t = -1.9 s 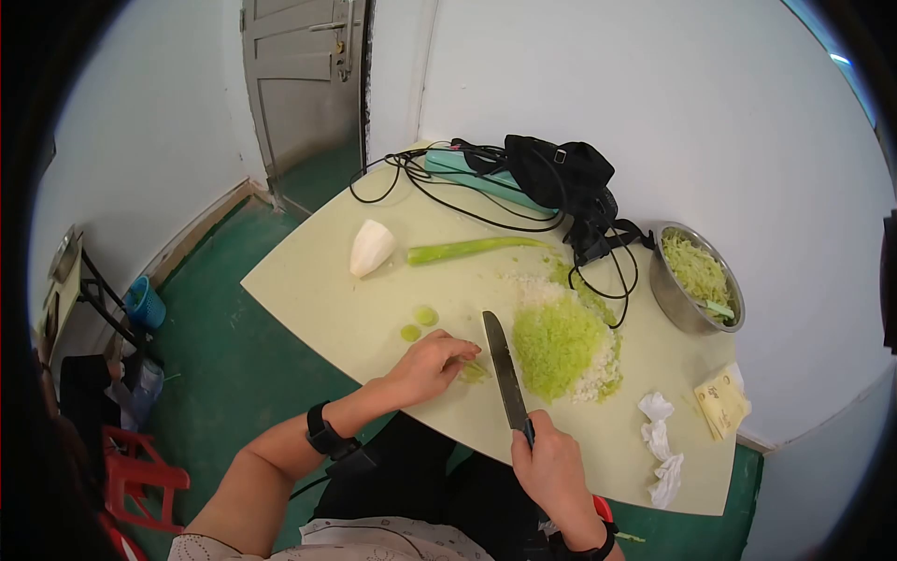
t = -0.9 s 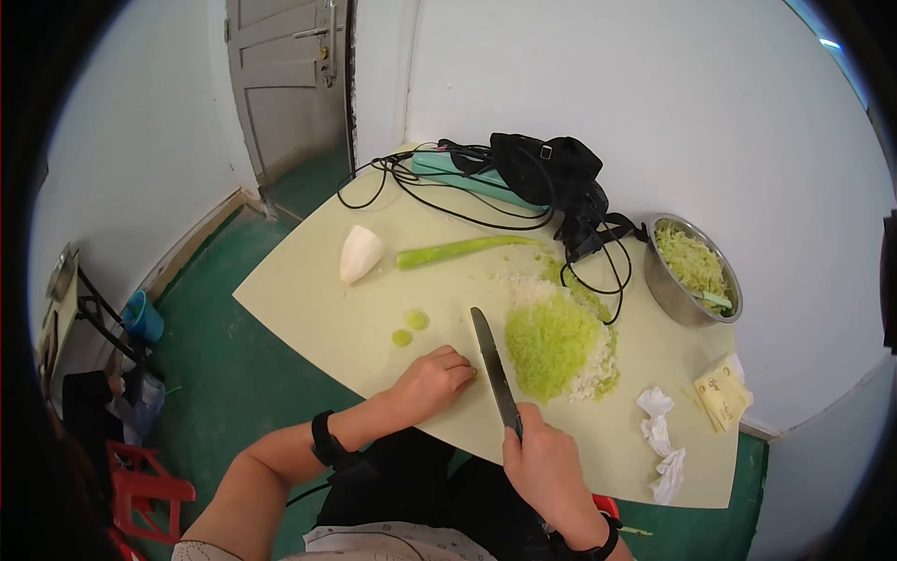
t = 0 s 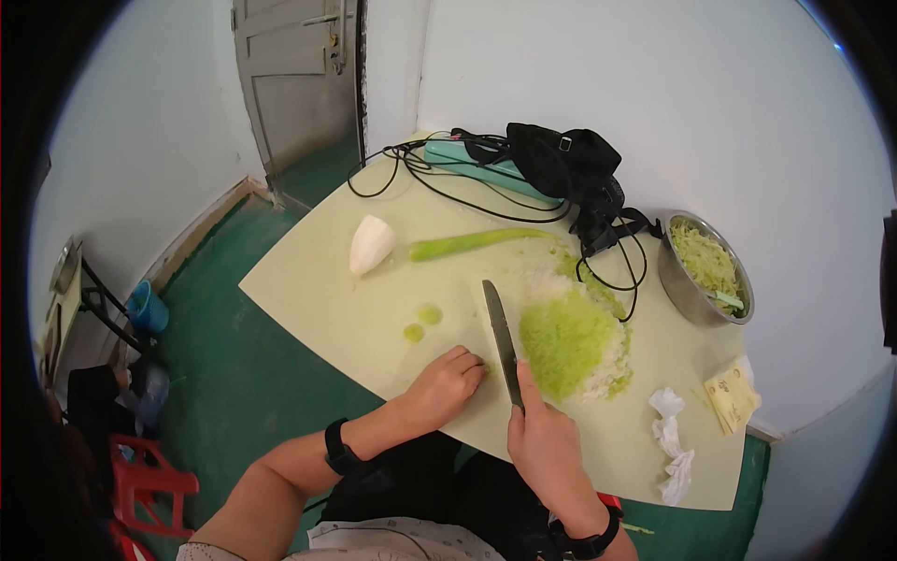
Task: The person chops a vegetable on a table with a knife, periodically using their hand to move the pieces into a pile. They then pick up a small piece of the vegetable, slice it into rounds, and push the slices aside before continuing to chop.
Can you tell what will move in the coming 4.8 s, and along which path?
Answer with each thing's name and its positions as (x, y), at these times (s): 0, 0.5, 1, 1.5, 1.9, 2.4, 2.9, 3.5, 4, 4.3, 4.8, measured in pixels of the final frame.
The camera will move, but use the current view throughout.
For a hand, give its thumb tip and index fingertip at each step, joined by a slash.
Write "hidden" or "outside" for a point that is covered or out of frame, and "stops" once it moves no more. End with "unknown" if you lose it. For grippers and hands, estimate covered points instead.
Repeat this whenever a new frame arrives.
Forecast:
black kitchen knife: (506, 353) (493, 348) (486, 352) (492, 360) (497, 354) (487, 353) (488, 364) (484, 359) (490, 353) (482, 364) (486, 348)
small bunch of green vegetable strips: (484, 369) hidden hidden hidden (478, 372) hidden hidden hidden (469, 378) stops
right hand: (516, 414)/(527, 362) (506, 406)/(513, 355) (505, 415)/(507, 364) (507, 415)/(513, 365) (509, 410)/(519, 360) (500, 405)/(507, 356) (503, 420)/(511, 370) (498, 419)/(506, 368) (499, 401)/(510, 356) (494, 420)/(503, 372) (494, 399)/(508, 352)

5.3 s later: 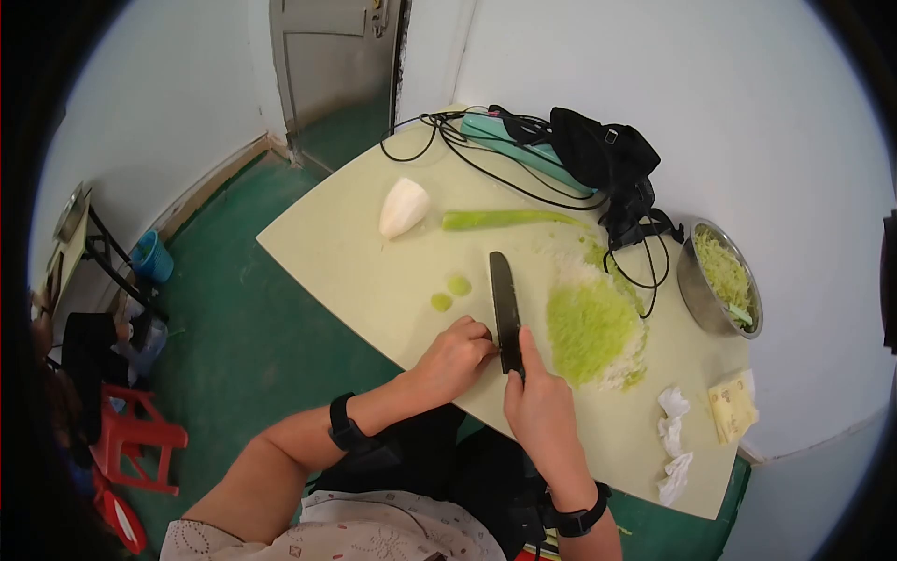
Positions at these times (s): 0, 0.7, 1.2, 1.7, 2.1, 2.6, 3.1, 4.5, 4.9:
black kitchen knife: (509, 324) (507, 325) (500, 331) (515, 331) (508, 333) (510, 334) (500, 333) (542, 325) (529, 323)
small bunch of green vegetable strips: (498, 352) (506, 346) (513, 341) stops
left hand: (488, 358)/(494, 351) (485, 356)/(490, 351) (478, 341)/(480, 330) (481, 353)/(492, 341) (476, 342)/(490, 317) (468, 333)/(477, 312) (458, 320)/(461, 298) (487, 358)/(489, 346) (501, 348)/(500, 345)
right hand: (514, 377)/(528, 330) (514, 378)/(528, 334) (509, 386)/(522, 339) (525, 381)/(535, 337) (520, 385)/(528, 339) (519, 388)/(528, 341) (511, 391)/(521, 344) (547, 377)/(559, 333) (537, 372)/(547, 329)

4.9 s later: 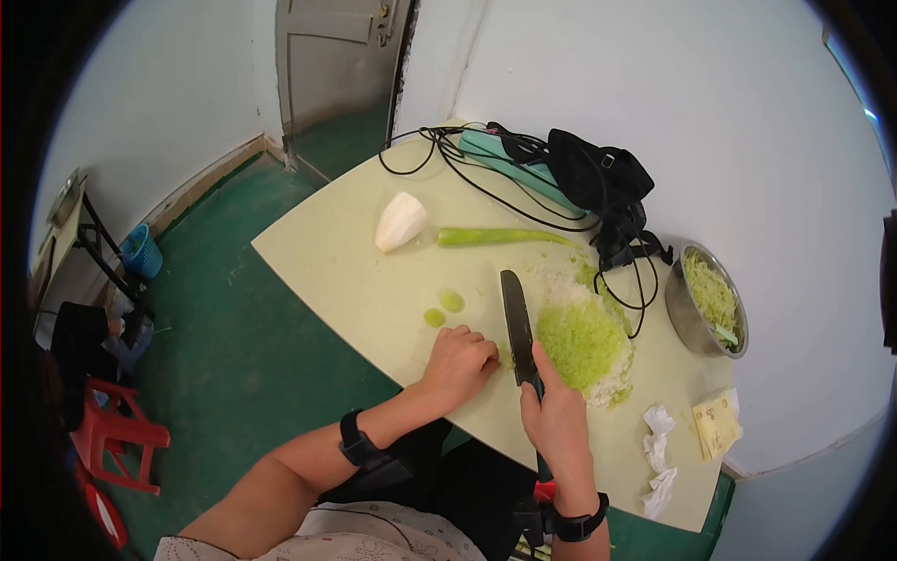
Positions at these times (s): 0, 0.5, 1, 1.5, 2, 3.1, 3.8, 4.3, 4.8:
black kitchen knife: (521, 341) (517, 344) (512, 343) (531, 343) (518, 343) (525, 342) (560, 344) (500, 369) (507, 388)
small bunch of green vegetable strips: (506, 358) (506, 358) (506, 358) (506, 358) (506, 358) (506, 358) (515, 359) (521, 360) (533, 374)
left hand: (493, 365)/(492, 362) (465, 354)/(470, 349) (466, 354)/(469, 350) (480, 375)/(475, 362) (486, 357)/(488, 350) (479, 350)/(485, 344) (484, 374)/(515, 348) (451, 331)/(461, 290) (512, 359)/(541, 288)
right hand: (528, 389)/(539, 347) (522, 393)/(532, 350) (517, 393)/(526, 351) (540, 390)/(551, 349) (528, 393)/(536, 352) (533, 391)/(540, 348) (562, 386)/(565, 358) (534, 427)/(535, 397) (545, 432)/(548, 417)

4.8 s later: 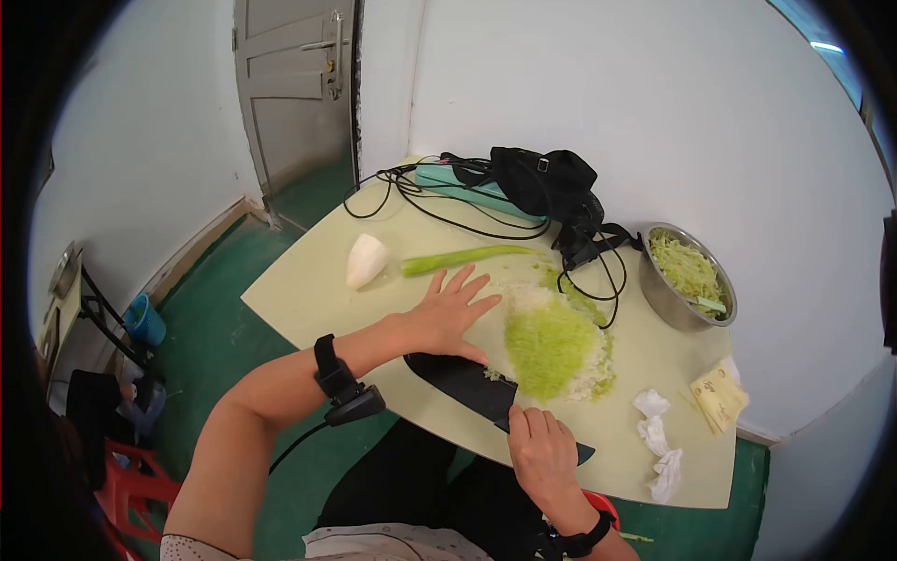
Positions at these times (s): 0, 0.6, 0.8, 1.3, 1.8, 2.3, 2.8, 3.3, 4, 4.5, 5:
black kitchen knife: (474, 391) (479, 398) (474, 395) (479, 387) (543, 345) (513, 362) (531, 371) (534, 373) (494, 364) (501, 373) (485, 358)
small bunch of green vegetable strips: (495, 374) (518, 379) hidden hidden hidden hidden hidden hidden hidden hidden hidden
round green vegetable slice: (418, 323) (418, 323) (418, 323) (418, 323) (420, 323) (425, 326) (425, 323) (471, 368) (475, 368) stops
left hand: (479, 366)/(496, 296) (504, 384)/(523, 325) (502, 353)/(508, 305) (409, 293)/(405, 287) (413, 334)/(416, 316) (422, 336)/(423, 319) (422, 336)/(427, 317) (462, 378)/(476, 359) (465, 382)/(469, 367) stops
right hand: (518, 429)/(518, 414) (521, 433)/(522, 418) (518, 434)/(518, 420) (510, 428)/(521, 414) (559, 387)/(559, 377) (532, 406)/(531, 399) (549, 416)/(545, 404) (547, 416)/(546, 401) (513, 427)/(517, 396) (526, 431)/(528, 407) (509, 424)/(513, 392)

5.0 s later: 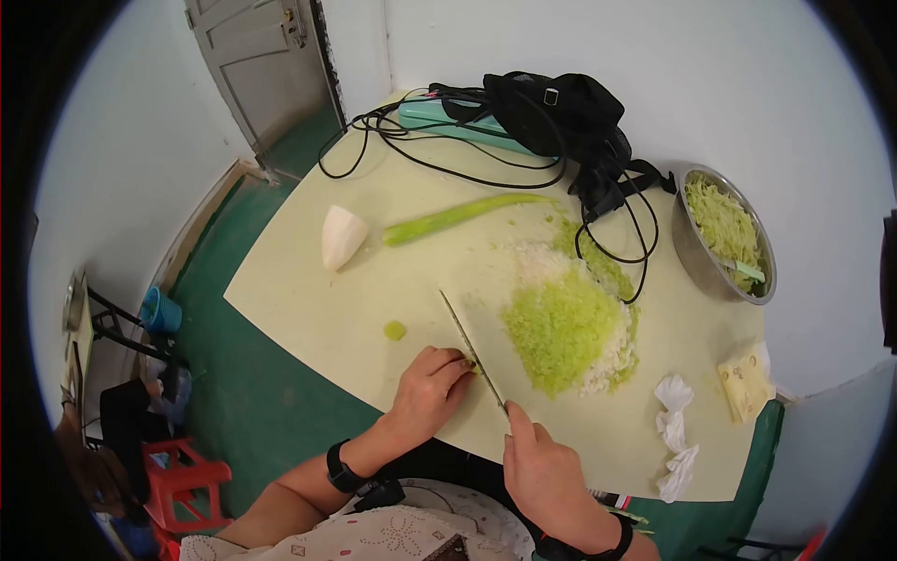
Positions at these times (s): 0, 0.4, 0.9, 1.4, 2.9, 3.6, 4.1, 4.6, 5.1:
black kitchen knife: (481, 365) (475, 371) (473, 358) (473, 365) (468, 373) (468, 377) (469, 369) (459, 367) (468, 375)
right hand: (507, 445)/(513, 406) (507, 451)/(509, 412) (501, 435)/(505, 403) (507, 446)/(508, 412) (505, 454)/(507, 425) stops

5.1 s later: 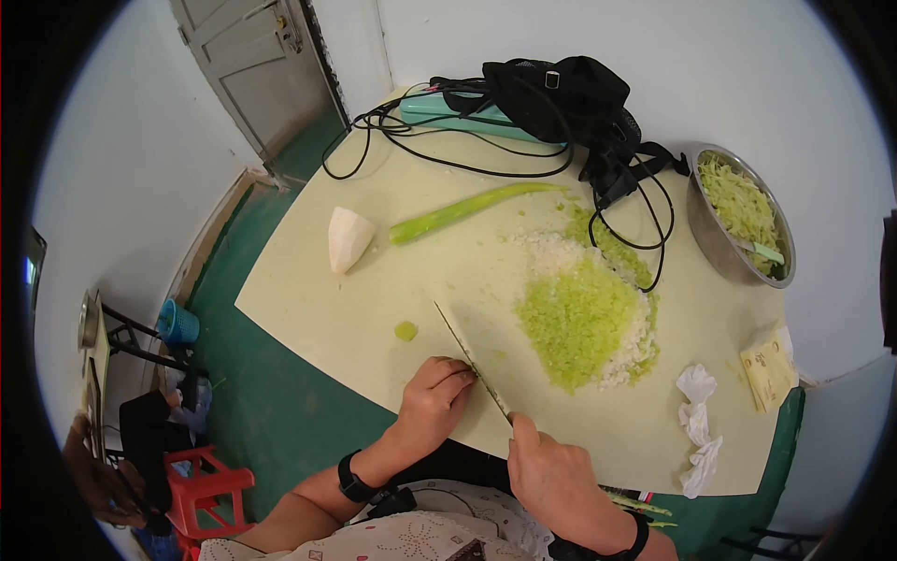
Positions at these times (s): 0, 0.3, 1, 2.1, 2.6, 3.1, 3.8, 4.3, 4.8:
black kitchen knife: (481, 374) (481, 376) (478, 375) (469, 364) (523, 349) (504, 356) (534, 335) (565, 345) (563, 345)
round green vegetable slice: (479, 374) (479, 374) (479, 376) (477, 373) hidden hidden (464, 348) (495, 358) (484, 361)
left hand: (465, 383)/(473, 376) (464, 383)/(472, 377) (463, 384)/(471, 377) (462, 386)/(470, 377) (469, 368)/(466, 370) (429, 301)/(489, 331) (436, 304)/(486, 321) (476, 364)/(508, 329) (479, 372)/(503, 354)
right hand: (513, 449)/(518, 425) (513, 451)/(518, 430) (509, 448)/(517, 429) (505, 440)/(512, 433) (534, 414)/(538, 405) (537, 412)/(526, 404) (553, 391)/(548, 384) (576, 402)/(569, 388) (565, 408)/(563, 393)

